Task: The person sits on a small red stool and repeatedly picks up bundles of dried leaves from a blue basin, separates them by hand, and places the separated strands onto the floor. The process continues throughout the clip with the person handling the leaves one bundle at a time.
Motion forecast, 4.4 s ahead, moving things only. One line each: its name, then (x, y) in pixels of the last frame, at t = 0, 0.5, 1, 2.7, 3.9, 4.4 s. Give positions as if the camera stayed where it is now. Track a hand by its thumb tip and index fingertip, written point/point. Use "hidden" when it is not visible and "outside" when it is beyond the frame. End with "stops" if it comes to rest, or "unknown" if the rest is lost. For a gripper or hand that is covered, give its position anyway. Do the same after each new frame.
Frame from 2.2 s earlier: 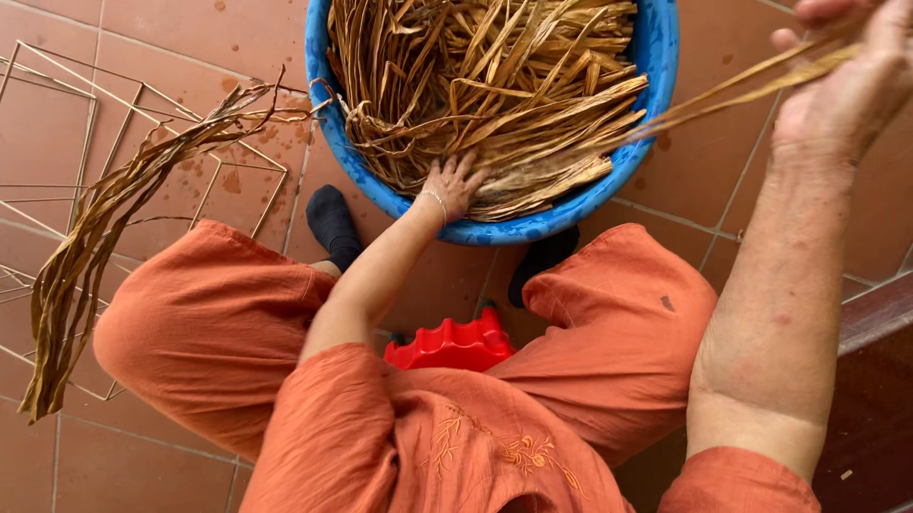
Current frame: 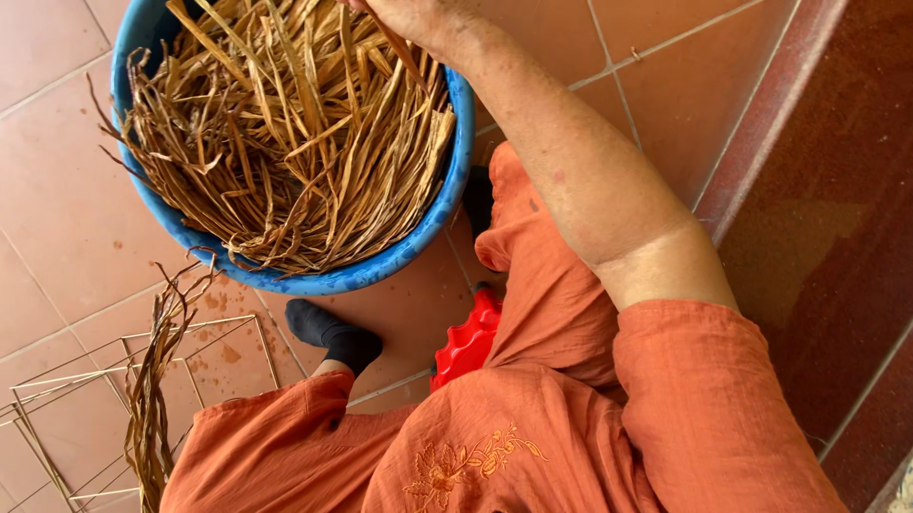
bundle of long dried leaf strips: hidden hidden (369, 34) outside outside (244, 88)
left hand: (213, 471)/(208, 459) (268, 386)/(253, 373) (432, 135)/(429, 133) (328, 175)/(330, 175) (211, 158)/(213, 147) (207, 94)/(212, 72)

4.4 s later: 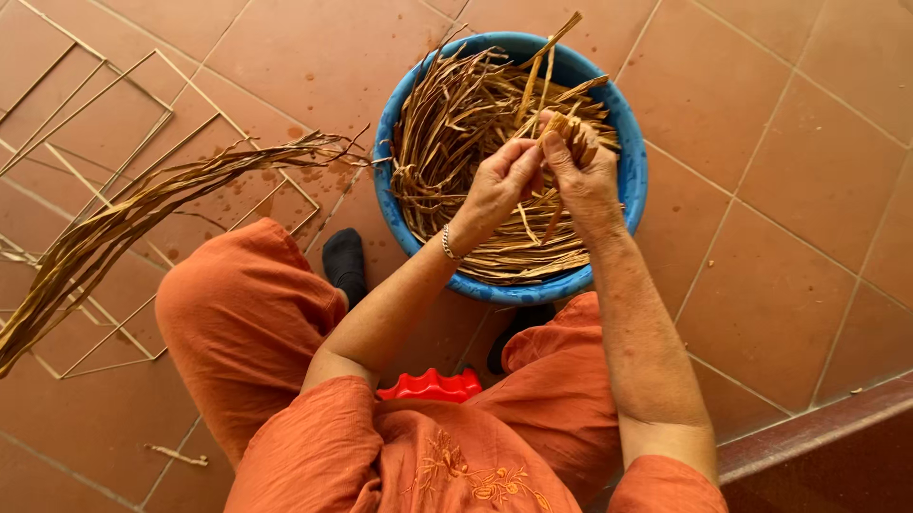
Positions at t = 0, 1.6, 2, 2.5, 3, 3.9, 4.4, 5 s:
bundle of long dried leaf strips: (559, 178) (684, 245) (701, 256) (665, 251) (607, 208) (631, 200) (661, 219) (658, 239)
left hand: (535, 156)/(547, 151) (445, 244)/(447, 240) (508, 225)/(510, 221) (476, 183)/(487, 179) (533, 227)/(540, 213) (616, 209)/(607, 209) (513, 247)/(505, 251) (447, 238)/(452, 233)
right hand: (555, 136)/(544, 126) (855, 213)/(845, 236) (847, 216)/(804, 217) (744, 165)/(725, 168) (651, 135)/(638, 125) (706, 155)/(686, 156) (858, 185)/(841, 190) (816, 205)/(795, 214)

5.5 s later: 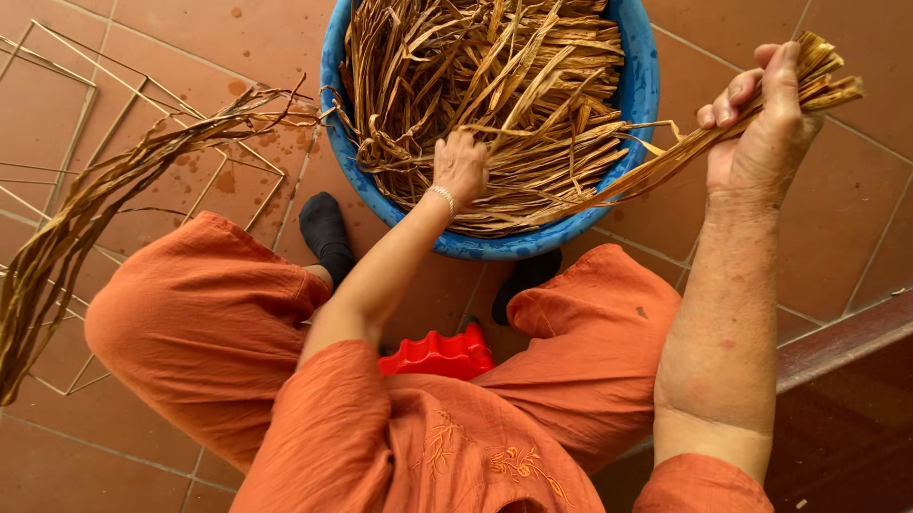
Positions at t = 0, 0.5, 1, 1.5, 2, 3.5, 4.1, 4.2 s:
bundle of long dried leaf strips: (663, 162) (657, 171) (641, 161) (606, 133) (647, 75) (710, 151) (679, 142) (670, 155)
left hand: (482, 167)/(478, 158) (489, 152)/(477, 149) (465, 157)/(468, 153) (581, 82)/(598, 70) (644, 75)/(632, 68) (437, 175)/(442, 165) (501, 150)/(502, 142) (485, 131)/(482, 128)
right hand: (799, 57)/(766, 69) (742, 47)/(734, 51) (669, 49)/(656, 62) (616, 41)/(598, 36) outside outside (817, 45)/(787, 64) (756, 49)/(748, 62)

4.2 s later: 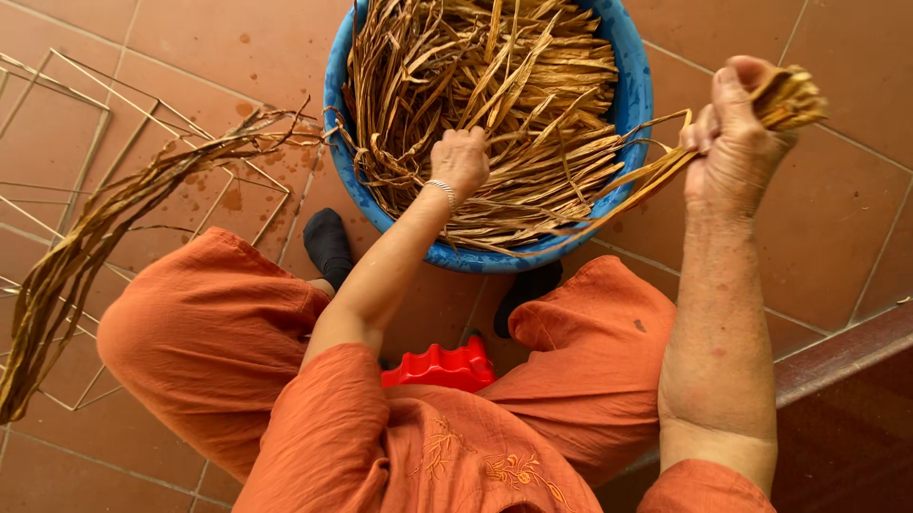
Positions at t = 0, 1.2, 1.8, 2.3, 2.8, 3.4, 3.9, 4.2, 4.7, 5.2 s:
bundle of long dried leaf strips: (659, 171) (638, 150) (592, 169) (638, 152) (658, 172) (709, 170) (639, 143) (627, 138) (621, 143) (592, 156)
left hand: (483, 148)/(480, 146) (519, 174)/(521, 155) (597, 109)/(591, 110) (575, 185)/(563, 202) (483, 235)/(476, 240) (428, 204)/(431, 200) (496, 166)/(492, 138) (496, 154)/(493, 127) (486, 119)/(498, 97) (500, 183)/(539, 147)
right hand: (736, 71)/(730, 83) (673, 53)/(663, 50) (622, 85)/(596, 81) (780, 77)/(752, 78) (877, 126)/(850, 124) outside (751, 65)/(720, 73) (682, 34)/(684, 45) (626, 48)/(625, 51) (559, 61)/(552, 67)

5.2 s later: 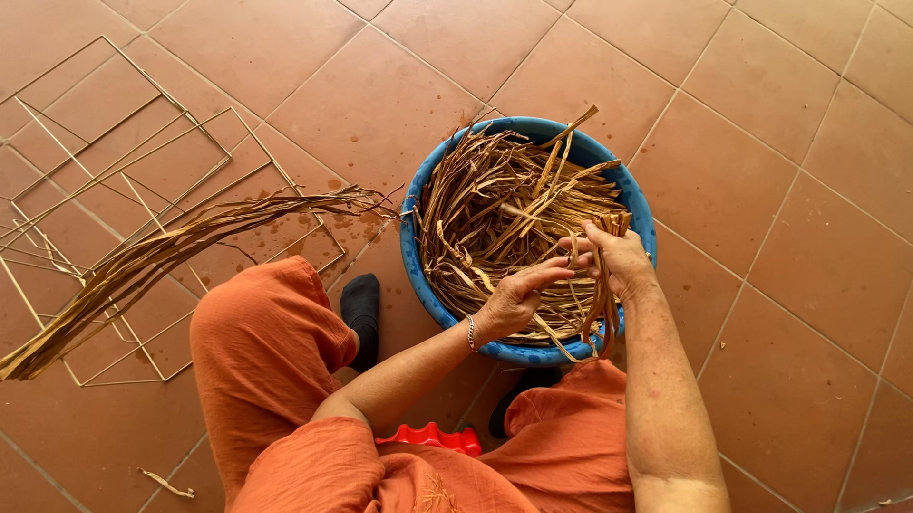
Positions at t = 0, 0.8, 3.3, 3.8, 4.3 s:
bundle of long dried leaf strips: (605, 292) (615, 279) (728, 266) (713, 253) (668, 238)
left hand: (533, 293)/(570, 272) (551, 273)/(559, 243) (548, 324)/(552, 225) (597, 283)/(600, 275) (547, 204)/(534, 192)
right hand: (591, 221)/(584, 224) (624, 217)/(628, 213) (863, 261)/(854, 274) (825, 224)/(823, 233) unknown

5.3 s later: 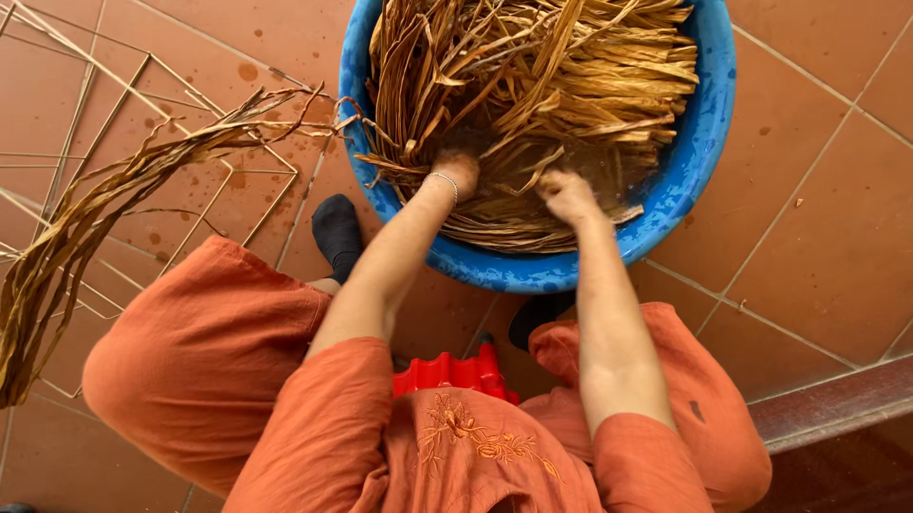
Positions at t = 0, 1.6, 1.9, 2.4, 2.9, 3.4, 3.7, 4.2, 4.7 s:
bundle of long dried leaf strips: (511, 171) outside (289, 136) (95, 186) (101, 221) (106, 258) stops
single dried leaf strip: hidden hidden hidden hidden hidden hidden (561, 174) (592, 177) (614, 161)
left hand: (473, 171)/(478, 162) (55, 12)/(115, 30) (145, 148)/(175, 148) outside/(15, 291) (22, 320)/(78, 320) (408, 158)/(409, 152) (515, 187)/(523, 183) (536, 176)/(539, 173) (561, 215)/(566, 187)
right hand: (533, 182)/(529, 158) (603, 36)/(593, 22) (530, 66)/(533, 58) (217, 121)/(115, 43) (562, 113)/(568, 87) (601, 164)/(607, 136) (620, 183)/(634, 156) (651, 165)/(643, 175) (709, 98)/(677, 89)

